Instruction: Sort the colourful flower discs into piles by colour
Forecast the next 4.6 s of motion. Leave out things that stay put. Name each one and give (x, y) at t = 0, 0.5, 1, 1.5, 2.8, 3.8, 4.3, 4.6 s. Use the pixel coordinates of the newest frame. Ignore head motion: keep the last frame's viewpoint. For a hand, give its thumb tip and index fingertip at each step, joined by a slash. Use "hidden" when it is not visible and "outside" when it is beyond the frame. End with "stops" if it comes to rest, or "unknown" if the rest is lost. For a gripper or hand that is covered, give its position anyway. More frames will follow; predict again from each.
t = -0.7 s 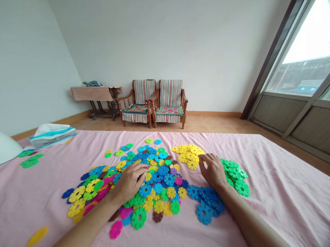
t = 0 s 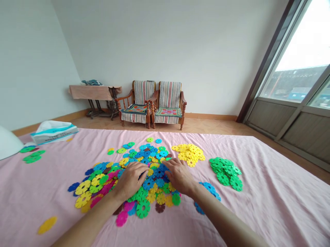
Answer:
left hand: (148, 171)/(151, 172) (148, 171)/(151, 172) (148, 171)/(151, 172) (148, 171)/(152, 172) (158, 182)/(162, 177) (152, 178)/(158, 175) (145, 170)/(151, 169) (147, 171)/(151, 169)
right hand: (167, 172)/(162, 165) (179, 160)/(174, 159) (197, 176)/(192, 181) (171, 181)/(167, 177) (190, 189)/(183, 175) (169, 183)/(159, 174) (187, 179)/(180, 177) (175, 194)/(173, 199)

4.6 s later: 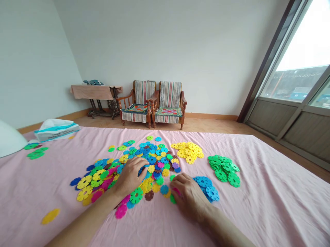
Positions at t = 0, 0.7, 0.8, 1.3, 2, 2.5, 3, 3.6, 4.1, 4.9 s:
blue flower disc: (143, 169) (151, 158) (151, 157) (183, 181) (190, 182) stops
left hand: (146, 167)/(150, 166) (154, 163)/(154, 160) (154, 160)/(154, 161) (185, 179)/(186, 182) (160, 154)/(163, 154) (165, 153)/(166, 153) (155, 144)/(154, 150) (157, 136)/(155, 135) (154, 137)/(154, 137) (162, 139)/(159, 138)
right hand: (173, 189)/(171, 194) (174, 188)/(173, 195) (173, 189)/(173, 196) (211, 158)/(207, 160) (202, 165)/(200, 169) (201, 166)/(199, 170) (200, 167)/(199, 171) (198, 166)/(197, 172) stops

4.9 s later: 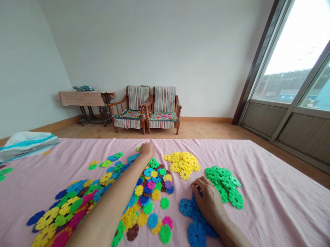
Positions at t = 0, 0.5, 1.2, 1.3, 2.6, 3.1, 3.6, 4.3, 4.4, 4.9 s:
left hand: (154, 150)/(152, 149) (149, 154)/(148, 150) (134, 172)/(136, 168) (133, 172)/(136, 169) (133, 173)/(137, 168) (141, 174)/(145, 171) (157, 174)/(163, 173) (129, 161)/(135, 157) (130, 161)/(135, 158) (130, 162)/(131, 157)
right hand: (195, 185)/(192, 191) (195, 186)/(192, 189) (146, 178)/(150, 171) (146, 178)/(149, 170) (156, 151)/(154, 146) (162, 171)/(158, 169) (176, 187)/(171, 190) (178, 185)/(174, 189) stops

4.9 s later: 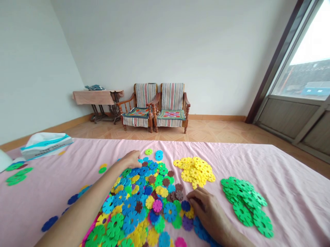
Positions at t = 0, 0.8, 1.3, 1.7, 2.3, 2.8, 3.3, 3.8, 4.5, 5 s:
small blue flower disc: hidden (148, 152) (160, 154) (161, 155) (160, 150) (160, 152) stops
left hand: (139, 166)/(140, 160) (147, 157)/(147, 151) (159, 161)/(160, 155) (161, 160)/(160, 155) (159, 153)/(161, 149) (159, 156)/(163, 151) (158, 155)/(164, 154) (153, 165)/(159, 159) (108, 217)/(121, 197) (106, 213)/(111, 204)
right hand: (191, 199)/(187, 204) (191, 199)/(187, 204) (191, 198)/(187, 204) (190, 198)/(187, 204) (190, 198)/(187, 204) (191, 198)/(188, 204) (190, 197)/(187, 203) (191, 200)/(186, 204) (195, 227)/(188, 230) (191, 223)/(184, 226)

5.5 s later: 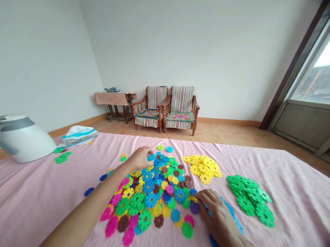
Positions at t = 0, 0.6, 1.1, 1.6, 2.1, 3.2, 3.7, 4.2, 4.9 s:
lime green flower disc: hidden hidden hidden hidden (126, 174) (158, 148) (161, 146) stops
left hand: (151, 162)/(153, 156) (170, 149)/(171, 145) (171, 150)/(172, 146) (148, 154)/(151, 153) (131, 178)/(135, 174) (158, 153)/(158, 148) (162, 147)/(160, 144) (160, 149)/(161, 144) (148, 182)/(155, 175)

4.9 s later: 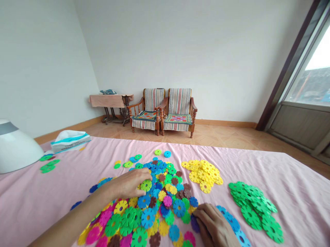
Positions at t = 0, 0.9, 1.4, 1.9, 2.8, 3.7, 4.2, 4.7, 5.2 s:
lime green flower disc: (146, 185) (157, 149) (157, 151) (158, 152) (158, 152) hidden hidden hidden hidden
lime green flower disc: (128, 165) (128, 165) (128, 165) (128, 165) (127, 164) (158, 150) stops
left hand: (144, 194)/(152, 185) (156, 153)/(157, 149) unknown

